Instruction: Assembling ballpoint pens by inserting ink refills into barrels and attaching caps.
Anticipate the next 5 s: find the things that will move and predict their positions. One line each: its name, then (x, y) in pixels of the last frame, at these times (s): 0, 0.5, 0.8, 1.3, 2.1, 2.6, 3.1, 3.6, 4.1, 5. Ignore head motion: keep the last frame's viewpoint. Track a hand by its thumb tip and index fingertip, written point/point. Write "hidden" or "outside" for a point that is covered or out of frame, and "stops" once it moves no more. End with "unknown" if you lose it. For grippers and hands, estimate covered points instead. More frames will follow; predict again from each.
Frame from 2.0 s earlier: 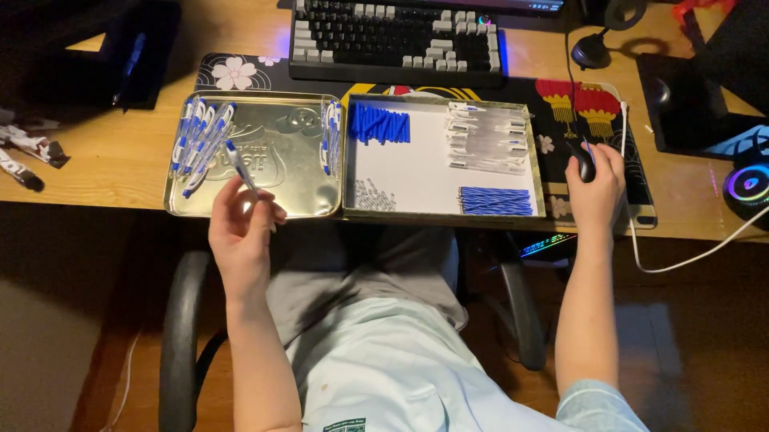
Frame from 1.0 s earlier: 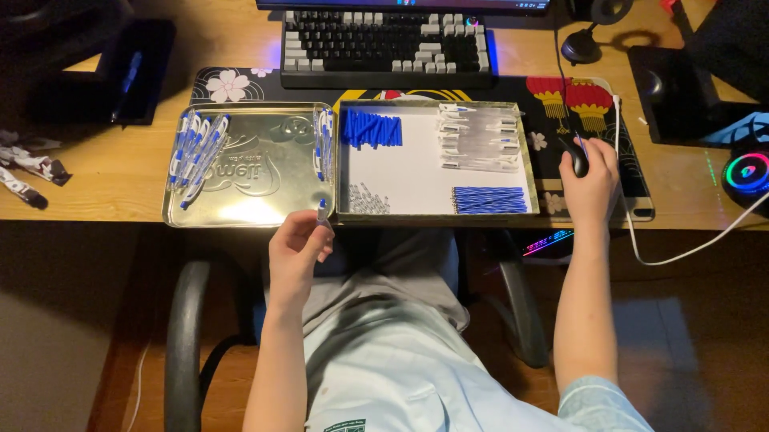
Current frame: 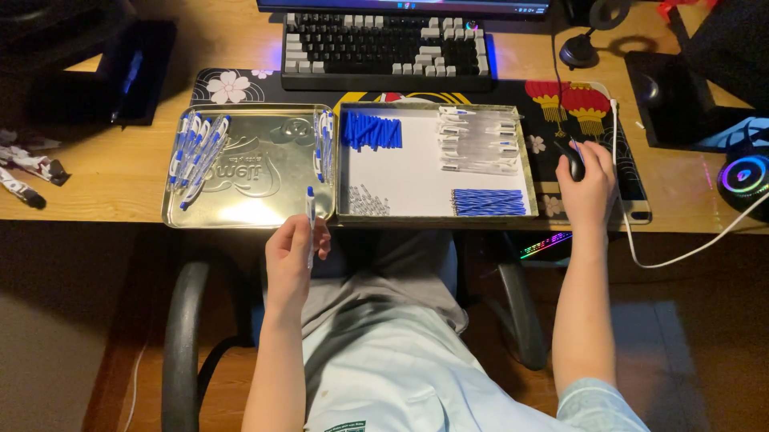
clear pen barrel with white clip: (311, 223) (312, 223) (313, 227) (318, 229) (302, 223) (295, 228) (349, 233) (353, 245) (373, 267) hidden
blue ink refill: (577, 146) (579, 146) (577, 147) (577, 146) (593, 162) (591, 163) (587, 164) stops
blue pen plunger: (310, 192) (307, 196) (317, 193) (322, 196) (293, 202) (280, 208) (353, 219) (327, 222) (383, 255) hidden
left hand: (303, 219)/(322, 223) (306, 219)/(321, 222) (305, 222)/(324, 228) (313, 222)/(330, 230) (326, 229)/(316, 222) (320, 226)/(309, 246) (352, 245)/(358, 235) (354, 244)/(354, 234) (368, 280)/(369, 275) (309, 225)/(309, 230)
right hand: (562, 157)/(572, 144) (564, 157)/(575, 144) (565, 156)/(573, 144) (565, 157)/(573, 144) (591, 151)/(583, 145) (587, 153)/(578, 148) stops

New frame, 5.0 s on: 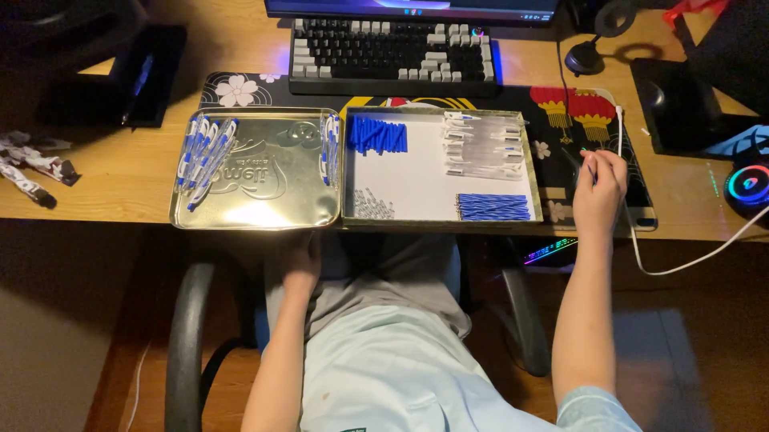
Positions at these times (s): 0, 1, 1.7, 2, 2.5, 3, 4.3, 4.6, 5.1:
clear pen barrel with white clip: hidden hidden hidden hidden (398, 253) (371, 236) (379, 246) (380, 247) (397, 249)
blue ink refill: (591, 170) (592, 170) (593, 170) (619, 157) (496, 227) (408, 253) (423, 245) (426, 236) (449, 244)
blue pen plunger: hidden hidden hidden hidden (415, 241) (348, 209) (365, 227) (371, 224) (406, 241)
left hand: (315, 227)/(315, 233) (322, 238)/(316, 235) (323, 240)/(317, 234) (341, 250)/(335, 249) (401, 265)/(402, 255) (367, 231)/(366, 218) (381, 243)/(378, 233) (383, 246)/(380, 232) (403, 257)/(398, 245)
right hand: (590, 159)/(583, 155) (590, 159)/(583, 154) (589, 159)/(582, 154) (634, 163)/(618, 156) (507, 196)/(461, 216) (389, 245)/(378, 234) (399, 241)/(391, 242) (423, 224)/(402, 240) (402, 243)/(400, 240)

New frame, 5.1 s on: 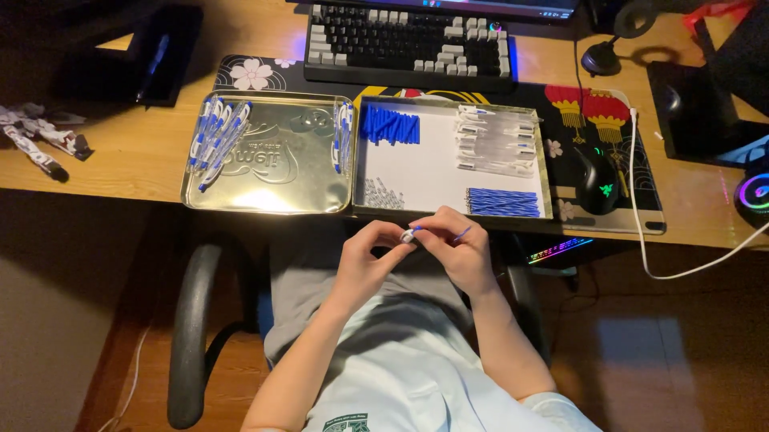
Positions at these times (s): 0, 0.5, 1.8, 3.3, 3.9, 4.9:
clear pen barrel with white clip: (406, 238) (425, 251) (374, 226) (573, 111) (545, 117) (499, 129)
blue ink refill: (460, 234) (482, 133) (421, 226) (632, 125) (606, 127) (526, 125)
blue pen plunger: (417, 229) (440, 154) (411, 129) stops
left hand: (412, 245)/(408, 233) (422, 261)/(427, 251) (364, 225)/(363, 215) (401, 238)/(416, 243) stops
right hand: (413, 231)/(411, 228) (434, 138)/(437, 131) (403, 236)/(389, 225) (580, 118)/(568, 111) (568, 125)/(543, 110) (513, 133)/(511, 125)

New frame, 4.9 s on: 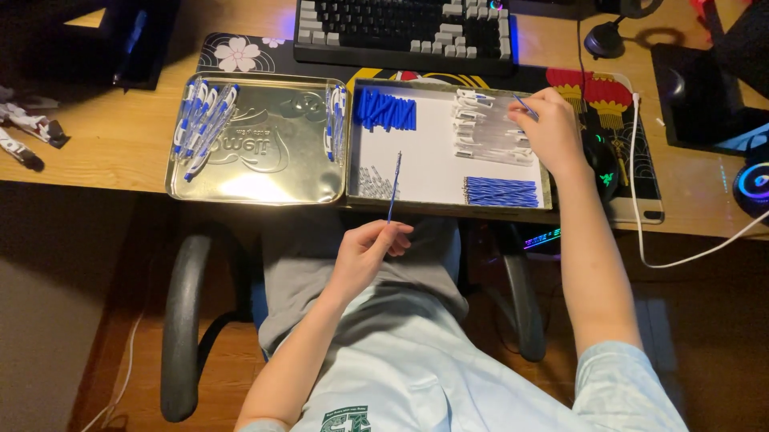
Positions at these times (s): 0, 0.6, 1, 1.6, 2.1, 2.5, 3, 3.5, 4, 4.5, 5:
blue ink refill: (526, 108) (526, 107) (459, 162) (407, 156) (400, 158) (434, 176) (511, 163) (514, 179) (512, 168) (407, 253) (424, 226)
blue ink refill: (394, 191) (399, 192) (412, 200) (458, 260) (450, 245) (387, 194) (499, 169) (500, 189) stops
left hand: (395, 227)/(411, 232) (397, 228)/(411, 232) (404, 231)/(416, 234) (430, 276)/(430, 281) (422, 266)/(424, 271) (389, 225)/(407, 226) (372, 259)/(374, 258) (314, 224)/(310, 228) (309, 222)/(311, 223) (319, 222)/(311, 216) (321, 237)/(326, 237)
right hand: (512, 116)/(510, 108) (509, 107)/(506, 103) (423, 177)/(417, 170) (396, 177)/(399, 174) (388, 174)/(389, 175) (398, 186)/(386, 178) (490, 168)/(484, 165) (501, 199)/(499, 193) (500, 174)/(497, 171) (405, 259)/(413, 272) (417, 236)/(421, 244)

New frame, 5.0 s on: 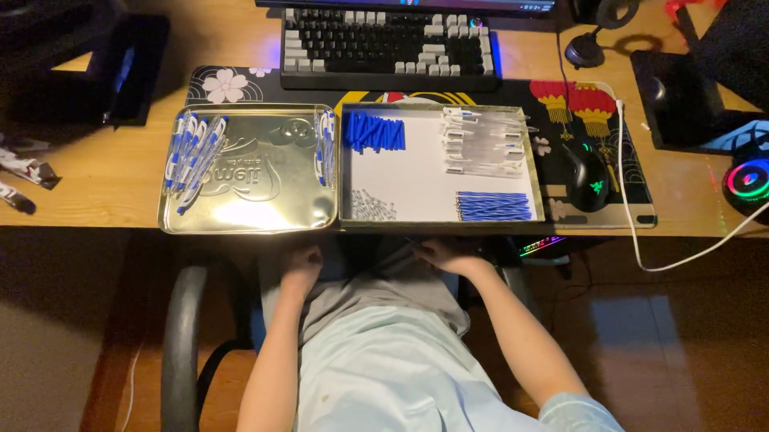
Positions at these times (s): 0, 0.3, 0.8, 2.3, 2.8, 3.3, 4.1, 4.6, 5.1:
blue ink refill: (419, 244) (417, 244) (416, 244) (417, 243) (417, 243) (418, 244) (418, 287) (438, 276) (435, 272)
clear pen with white clip: (198, 180) (198, 180) (198, 180) (198, 180) (198, 178) (208, 203) (368, 248) (383, 250) (385, 251)
blue pen plunger: (181, 210) (181, 210) (181, 210) hidden hidden hidden (328, 228) (350, 233) (363, 239)
left hand: (318, 260)/(322, 259) (325, 250)/(326, 250) (323, 249)/(328, 248) (231, 191)/(222, 180) (203, 197)/(185, 193) (207, 200)/(207, 197) (357, 238)/(357, 225) (377, 241)/(380, 229) (392, 253)/(392, 238)
right hand: (413, 254)/(418, 261) (412, 250)/(416, 260) (412, 249)/(417, 261) (411, 249)/(415, 257) (413, 252)/(417, 260) (408, 247)/(416, 261) (390, 303)/(391, 318) (411, 262)/(395, 252) (410, 262)/(396, 258)

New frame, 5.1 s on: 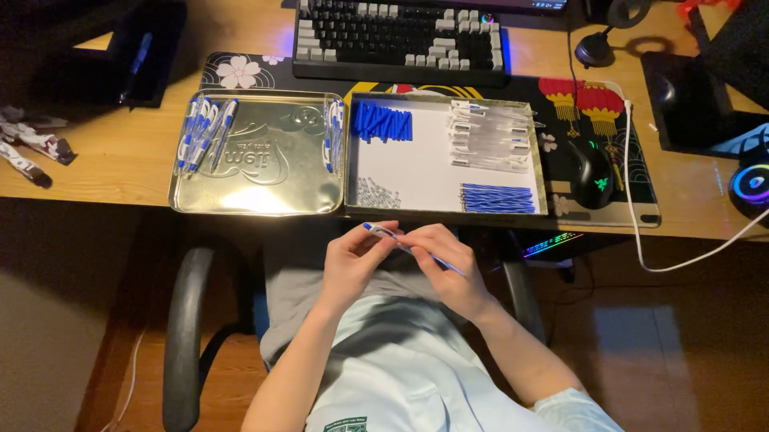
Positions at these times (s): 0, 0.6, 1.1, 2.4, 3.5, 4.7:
blue ink refill: (437, 258) (565, 174) (593, 153) (447, 221) hidden (593, 153)
clear pen with white clip: (389, 235) (384, 243) (388, 253) (404, 248) (403, 252) (408, 254)
blue pen plunger: (368, 227) (369, 214) (384, 218) (408, 243) (390, 128) (396, 123)
left hand: (396, 240)/(396, 225) (389, 239)/(383, 212) (396, 241)/(394, 218) (409, 253)/(415, 252) (408, 256)/(413, 256) (393, 236)/(397, 221)
right hand: (413, 247)/(400, 243) (540, 172)/(519, 192) (587, 148)/(580, 152) (410, 236)/(407, 234) (394, 134)/(388, 121) (587, 151)/(582, 150)

